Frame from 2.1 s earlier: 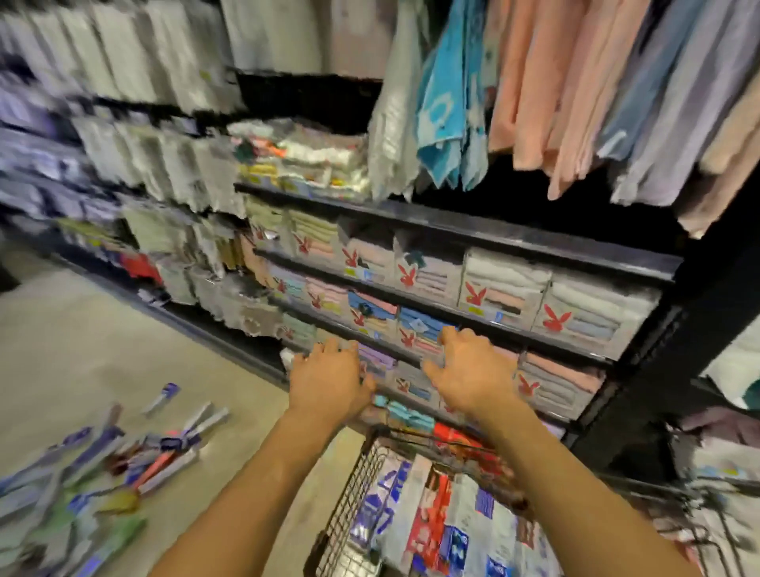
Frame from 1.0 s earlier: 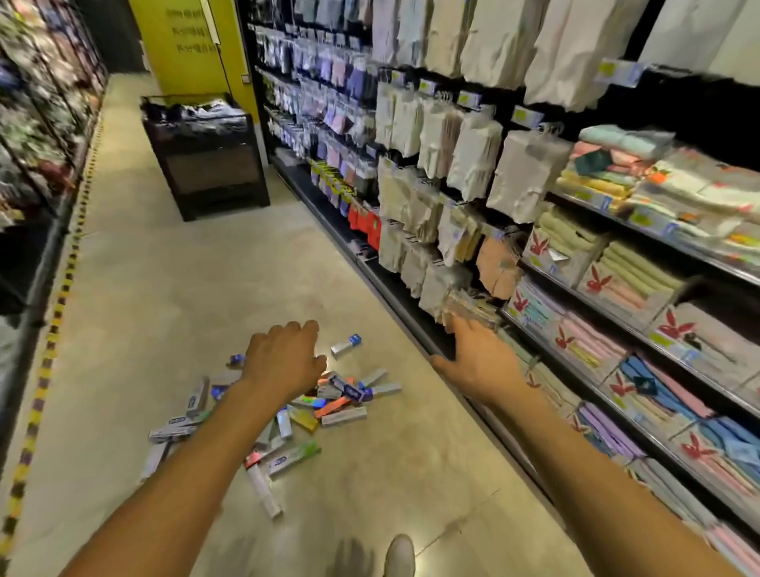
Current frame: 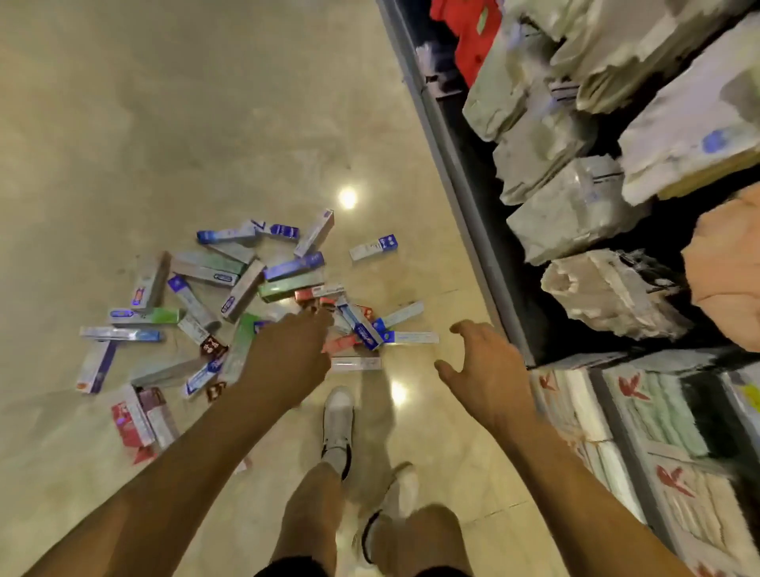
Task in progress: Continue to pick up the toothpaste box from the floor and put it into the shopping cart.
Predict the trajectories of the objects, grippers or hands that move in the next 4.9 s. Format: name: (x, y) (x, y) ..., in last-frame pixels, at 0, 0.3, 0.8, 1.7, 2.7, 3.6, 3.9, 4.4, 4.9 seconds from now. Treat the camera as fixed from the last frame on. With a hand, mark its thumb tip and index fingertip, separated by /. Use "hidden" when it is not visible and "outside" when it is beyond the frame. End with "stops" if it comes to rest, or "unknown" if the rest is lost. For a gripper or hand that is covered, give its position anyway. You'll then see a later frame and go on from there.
white toothpaste box with pink circles: (355, 363) (355, 363) (356, 364) (348, 306) hidden hidden hidden hidden hidden
blue and white Crest toothpaste box: (359, 325) (359, 325) (352, 318) (396, 285) hidden hidden hidden hidden hidden
left hand: (329, 351)/(332, 319) (344, 352)/(343, 331) (339, 369)/(342, 352) (351, 327)/(333, 319) unknown
right hand: (435, 363)/(452, 329) (399, 350)/(409, 330) (355, 334)/(369, 318) (398, 301)/(409, 293) unknown

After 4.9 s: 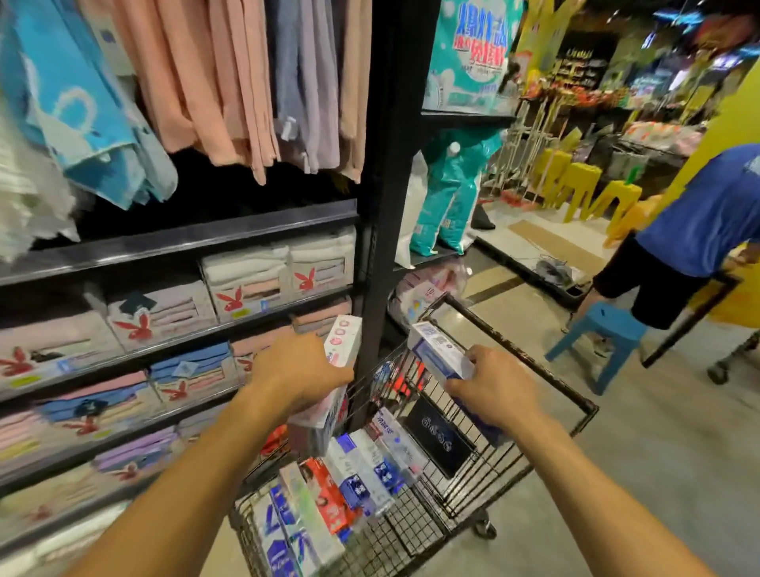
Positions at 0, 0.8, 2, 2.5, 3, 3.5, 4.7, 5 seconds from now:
white toothpaste box with pink circles: (331, 378) (352, 441) (329, 469) (337, 485) stops
blue and white Crest toothpaste box: (451, 366) (406, 396) (388, 425) (405, 430) stops
left hand: (356, 371)/(323, 365) (367, 424)/(344, 437) (343, 468)/(325, 467) (415, 316)/(399, 308) (489, 187)/(465, 175) (627, 172)/(607, 161) outside outside
right hand: (440, 381)/(461, 368) (410, 410)/(416, 399) (386, 441)/(388, 429) (432, 314)/(439, 310) (508, 185)/(514, 178) (662, 176)/(675, 173) outside outside

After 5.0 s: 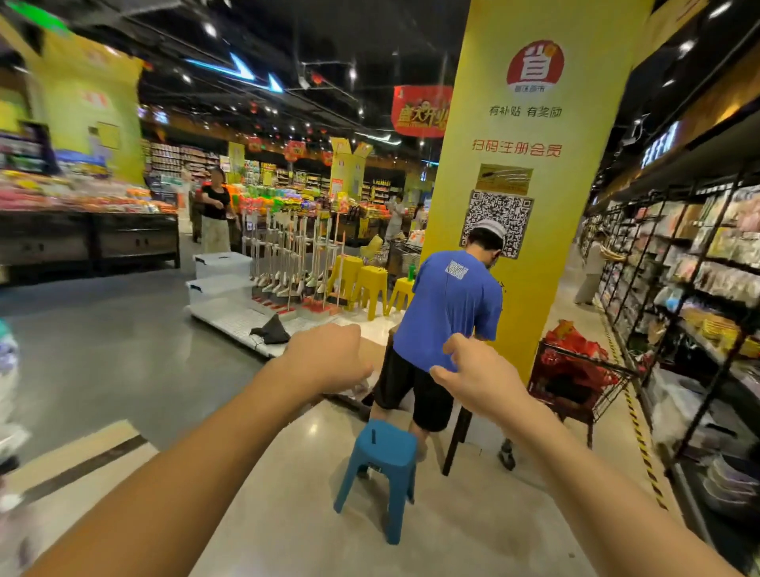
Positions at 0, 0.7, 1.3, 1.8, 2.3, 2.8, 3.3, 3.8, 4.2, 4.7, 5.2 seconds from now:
left hand: (375, 361)/(357, 343) (219, 339)/(190, 337) outside outside outside outside unknown
right hand: (428, 364)/(444, 353) (258, 314)/(256, 302) (14, 420)/(6, 407) outside outside outside outside unknown

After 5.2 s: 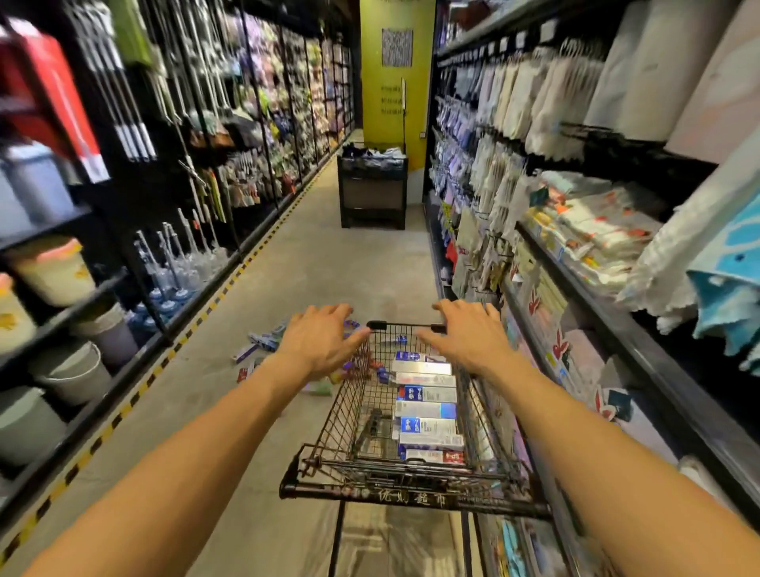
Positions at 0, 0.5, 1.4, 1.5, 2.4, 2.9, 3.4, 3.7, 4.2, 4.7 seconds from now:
slim pale pink toothpaste box: (283, 394) (283, 394) (283, 394) (283, 394) (283, 394) (283, 394) (283, 394) (279, 390) (273, 310) (300, 244)
white and green toothpaste box: (311, 386) (311, 386) (311, 386) (311, 386) (311, 386) (311, 386) (310, 387) (307, 382) (299, 308) (320, 253)
left hand: (369, 327)/(350, 308) (232, 230)/(211, 208) (166, 202)/(164, 187) (175, 197)/(172, 183) (246, 257)/(245, 255) (275, 348)/(269, 345) (289, 393)/(278, 389) (285, 387)/(276, 384) (279, 306)/(270, 302) (303, 238)/(300, 234)
right hand: (413, 328)/(434, 306) (280, 245)/(310, 221) (205, 200)/(238, 192) (210, 193)/(238, 186) (271, 270)/(284, 269) (289, 355)/(299, 349) (310, 392)/(312, 383) (307, 386)/(310, 380) (293, 310)/(304, 309) (313, 246)/(326, 251)

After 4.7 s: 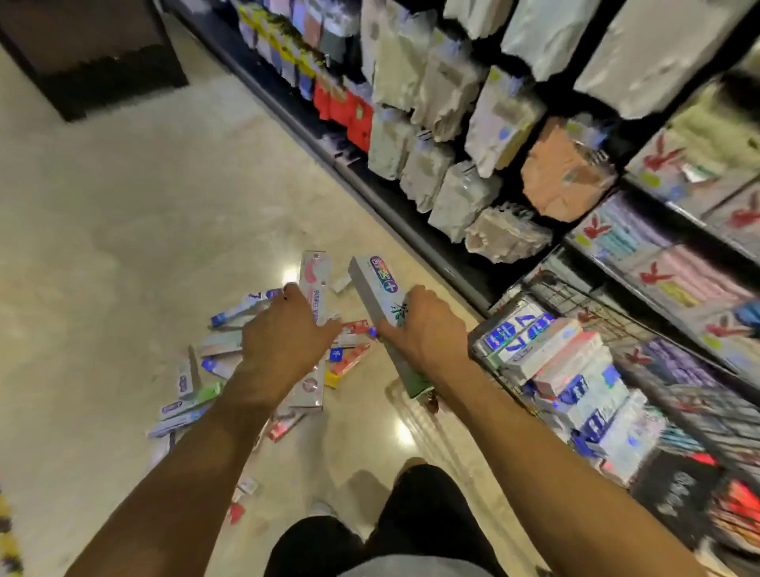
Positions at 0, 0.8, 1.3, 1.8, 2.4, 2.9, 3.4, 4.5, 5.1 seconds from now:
slim pale pink toothpaste box: (312, 324) (561, 292) (539, 307) (522, 315) stops
white and green toothpaste box: (394, 319) (658, 352) (618, 396) (600, 410) (614, 416) stops
left hand: (338, 317)/(298, 302) (600, 293)/(571, 271) (557, 311)/(546, 290) (531, 322)/(531, 301) (569, 306)/(564, 294) (680, 187)/(664, 156) (415, 136)/(391, 109) (310, 369)/(294, 371) (308, 375)/(286, 371)
right hand: (374, 319)/(410, 308) (672, 329)/(700, 355) (625, 368)/(643, 391) (603, 382)/(616, 403) (645, 375)/(659, 384) outside (507, 121)/(527, 117) (349, 350)/(363, 348) (352, 352)/(367, 353)

